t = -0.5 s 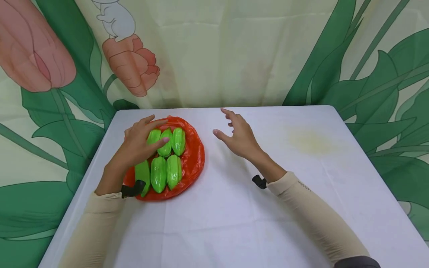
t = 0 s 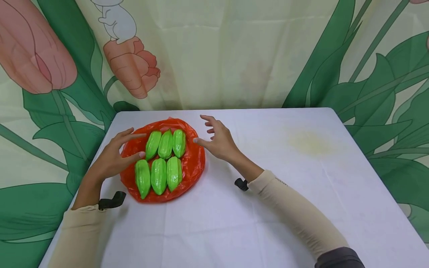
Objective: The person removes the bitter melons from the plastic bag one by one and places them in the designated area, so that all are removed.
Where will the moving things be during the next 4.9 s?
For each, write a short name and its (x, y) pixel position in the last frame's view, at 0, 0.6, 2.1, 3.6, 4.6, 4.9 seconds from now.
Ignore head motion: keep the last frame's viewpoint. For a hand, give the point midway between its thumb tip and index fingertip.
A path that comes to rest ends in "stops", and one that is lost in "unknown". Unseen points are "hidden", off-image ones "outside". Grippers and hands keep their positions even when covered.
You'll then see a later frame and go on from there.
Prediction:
green bitter melon: (179, 143) (179, 143) (178, 141) (184, 133) (206, 128) (208, 131)
left hand: (145, 145) (134, 150) (134, 153) stops
right hand: (199, 128) (181, 135) (178, 139) (183, 131) (206, 126) (209, 129)

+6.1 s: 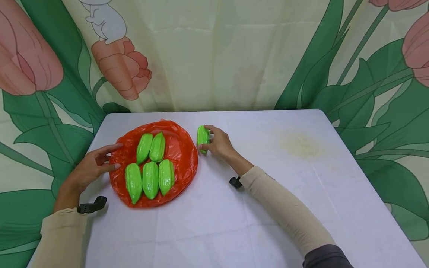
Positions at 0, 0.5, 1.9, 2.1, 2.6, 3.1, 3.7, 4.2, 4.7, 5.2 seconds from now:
green bitter melon: (157, 147) (157, 147) (157, 147) (157, 147) (157, 148) (158, 147) (157, 146) (158, 142) (166, 137) (180, 133)
right hand: (203, 136) (202, 128) (158, 137) (155, 140) (154, 143) (156, 145) (156, 144) (157, 140) (167, 134) (181, 130)

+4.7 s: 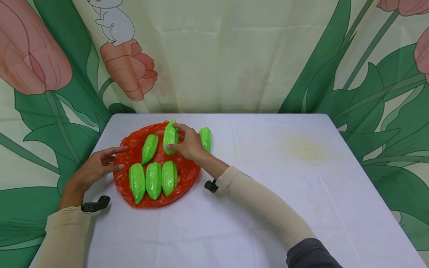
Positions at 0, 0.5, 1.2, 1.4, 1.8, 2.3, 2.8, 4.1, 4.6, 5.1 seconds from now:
green bitter melon: (170, 138) (184, 134) (205, 131) (211, 130) (219, 132) (221, 137) (220, 139) stops
right hand: (171, 135) (185, 132) (207, 128) (213, 128) (221, 130) (223, 134) (221, 137) (213, 124) (181, 125) (161, 131)

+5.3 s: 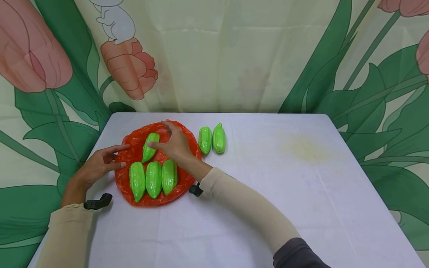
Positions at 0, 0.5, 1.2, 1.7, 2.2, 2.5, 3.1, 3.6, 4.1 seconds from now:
green bitter melon: (151, 147) (151, 147) (150, 146) (149, 147) (150, 146) (149, 145) (160, 140) (180, 134) (197, 128)
right hand: (156, 131) (149, 134) (149, 140) (149, 142) (149, 143) (148, 141) (160, 136) (180, 130) (200, 125)

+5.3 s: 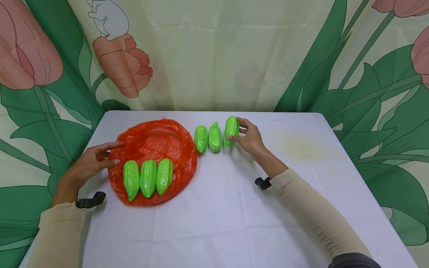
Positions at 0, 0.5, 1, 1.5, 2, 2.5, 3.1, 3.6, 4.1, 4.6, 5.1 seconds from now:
right hand: (234, 127) (234, 132) (234, 132) (235, 127) (219, 132) (197, 142) (175, 156) (163, 165) (163, 170) (163, 173) (163, 174)

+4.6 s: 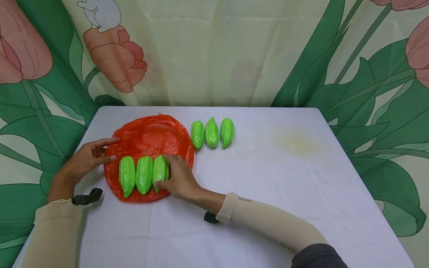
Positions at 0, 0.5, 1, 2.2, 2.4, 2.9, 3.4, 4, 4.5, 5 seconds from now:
green bitter melon: (161, 173) (160, 172) (161, 170) (187, 160) (194, 162) (199, 167) stops
right hand: (160, 169) (159, 170) (159, 167) (188, 156) (195, 158) (201, 163) (201, 164) (200, 164) (201, 163) (202, 160)

